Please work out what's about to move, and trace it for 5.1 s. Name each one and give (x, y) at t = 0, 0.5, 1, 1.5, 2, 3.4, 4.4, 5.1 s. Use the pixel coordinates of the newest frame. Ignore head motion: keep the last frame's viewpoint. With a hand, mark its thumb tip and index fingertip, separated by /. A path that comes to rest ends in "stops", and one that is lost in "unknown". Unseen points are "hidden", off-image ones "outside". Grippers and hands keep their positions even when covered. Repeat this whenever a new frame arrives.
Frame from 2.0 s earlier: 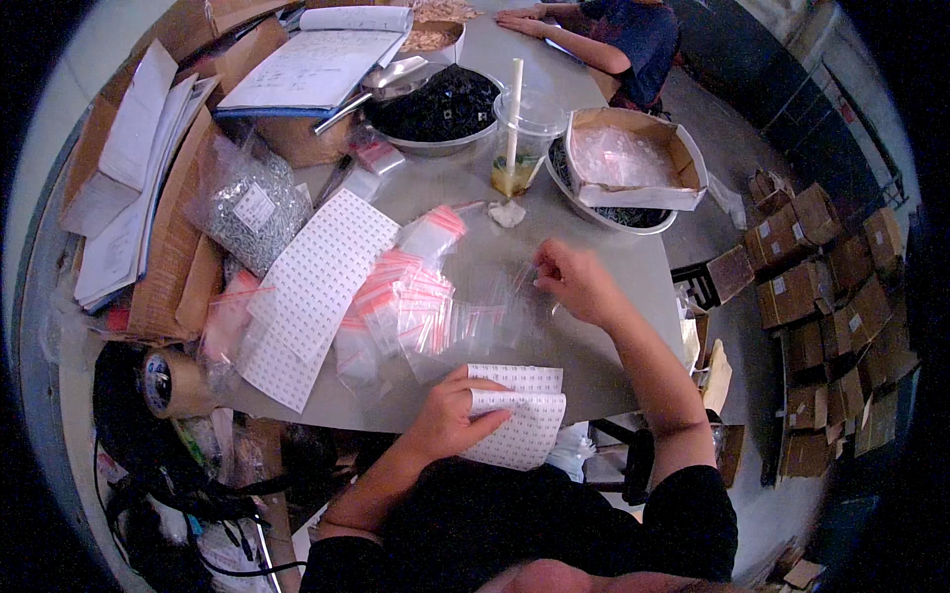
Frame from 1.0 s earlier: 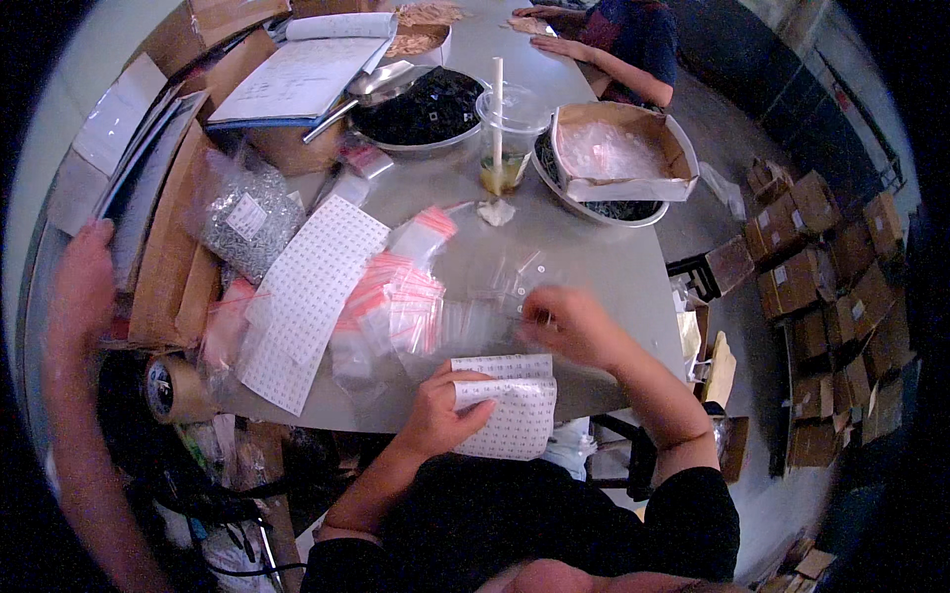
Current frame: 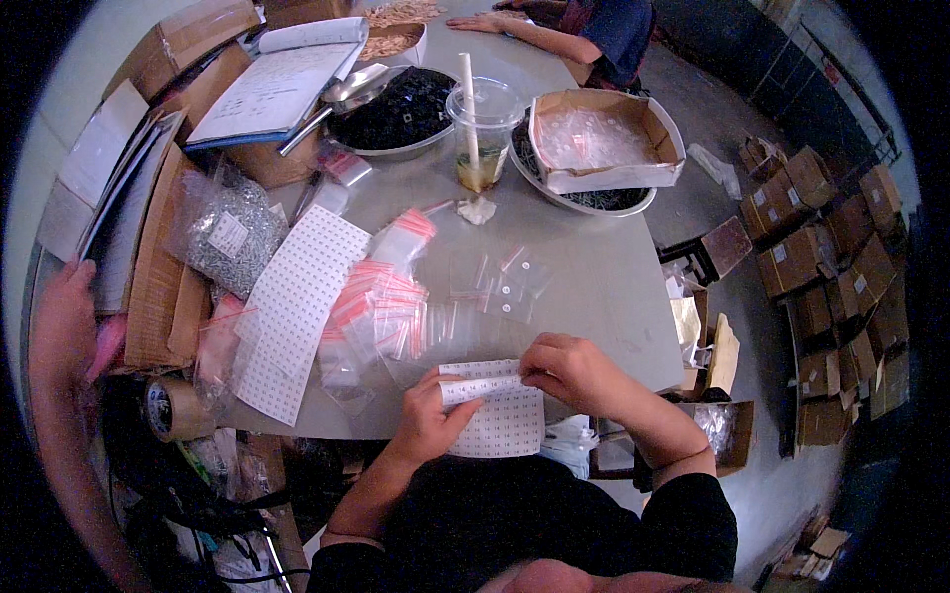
small clear zip bag: (522, 270) (519, 268) (516, 259) (526, 253) (507, 283) hidden hidden hidden
small clear zip bag: (471, 276) (471, 276) (471, 276) (471, 276) (471, 276) (471, 276) (446, 278) (478, 273)
right hand: (530, 383)/(529, 372) (538, 278)/(532, 261) (513, 280)/(512, 262) (525, 309)/(533, 290) (518, 314)/(509, 272) (503, 376)/(498, 367) (477, 269)/(469, 251) (478, 316)/(472, 294)

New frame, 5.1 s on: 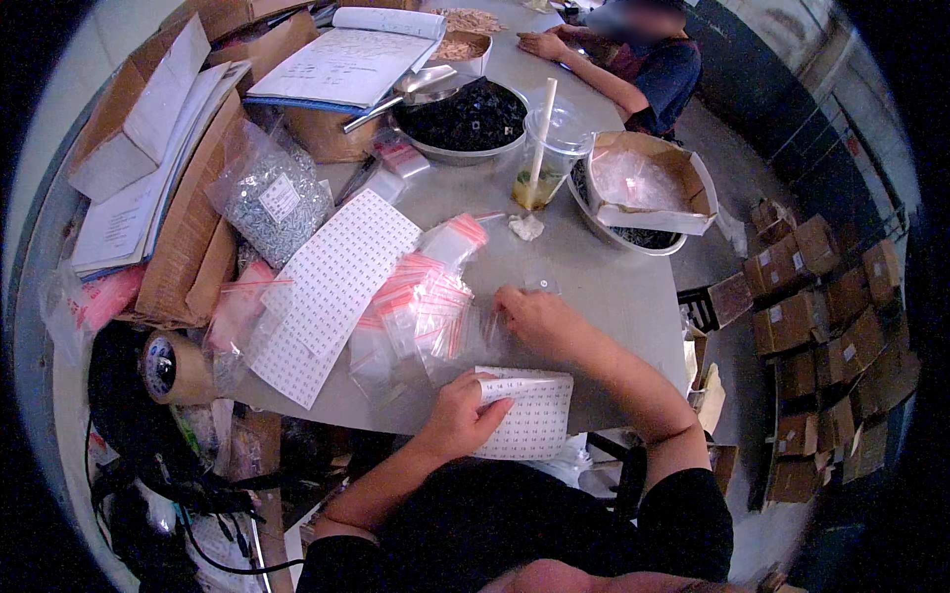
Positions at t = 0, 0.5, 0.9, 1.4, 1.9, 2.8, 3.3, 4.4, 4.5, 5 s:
small clear zip bag: (542, 289) (542, 289) (542, 289) (542, 289) (542, 289) (542, 289) (542, 289) (528, 316) stops
small clear zip bag: hidden hidden hidden (533, 308) (533, 308) (530, 304) (518, 303) stops
right hand: (510, 327)/(508, 305) (485, 330)/(490, 319) (496, 321)/(513, 288) (530, 382)/(525, 371) (531, 384)/(530, 374) (522, 307)/(522, 288) (505, 324)/(513, 309) (532, 320)/(529, 297) (531, 325)/(527, 301) (522, 320)/(518, 283)

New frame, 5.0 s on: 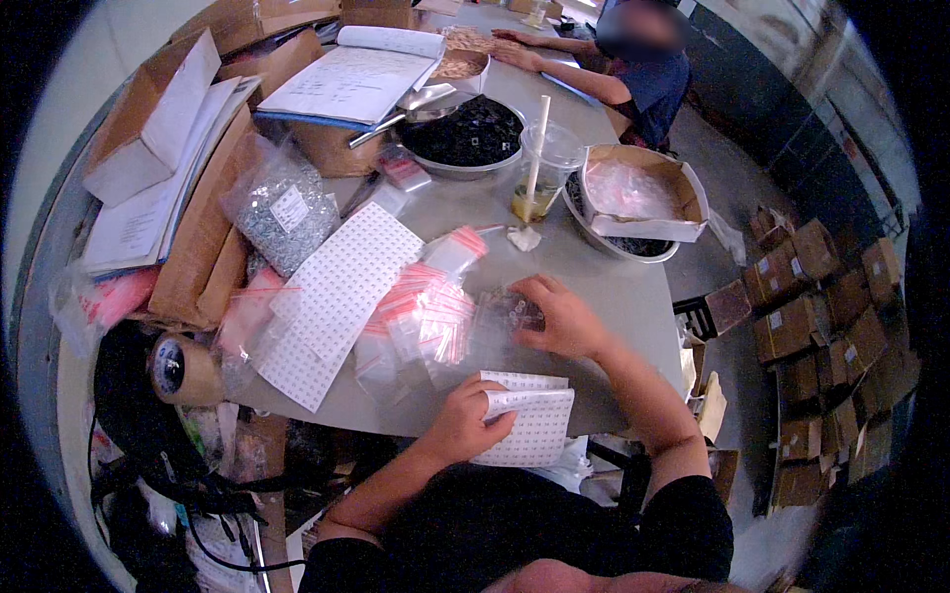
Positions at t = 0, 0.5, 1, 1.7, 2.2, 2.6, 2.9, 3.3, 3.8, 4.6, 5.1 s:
folded white sheet of number stickers: (525, 420) (528, 420) (528, 421) (535, 439) stops
small clear zip bag: (525, 313) (521, 314) (636, 191) hidden hidden hidden hidden hidden hidden hidden hidden
small clear zip bag: hidden hidden hidden (566, 327) (580, 327) (580, 327) (580, 327) (579, 322) stops
left hand: (511, 416)/(509, 402) (511, 416)/(507, 403) (510, 417)/(508, 403) (515, 438)/(518, 424) (511, 426)/(511, 410) (513, 424)/(513, 409) (514, 422)/(512, 409) (515, 421)/(512, 408) (512, 428)/(509, 415) stops
right hand: (522, 327)/(518, 291) (535, 328)/(532, 313) (625, 201)/(639, 183) (512, 357)/(518, 310) (521, 421)/(513, 400) (531, 424)/(524, 408) (571, 350)/(569, 334) (570, 322)/(571, 306) (526, 333)/(527, 322) (516, 394)/(514, 385) (577, 325)/(577, 314)

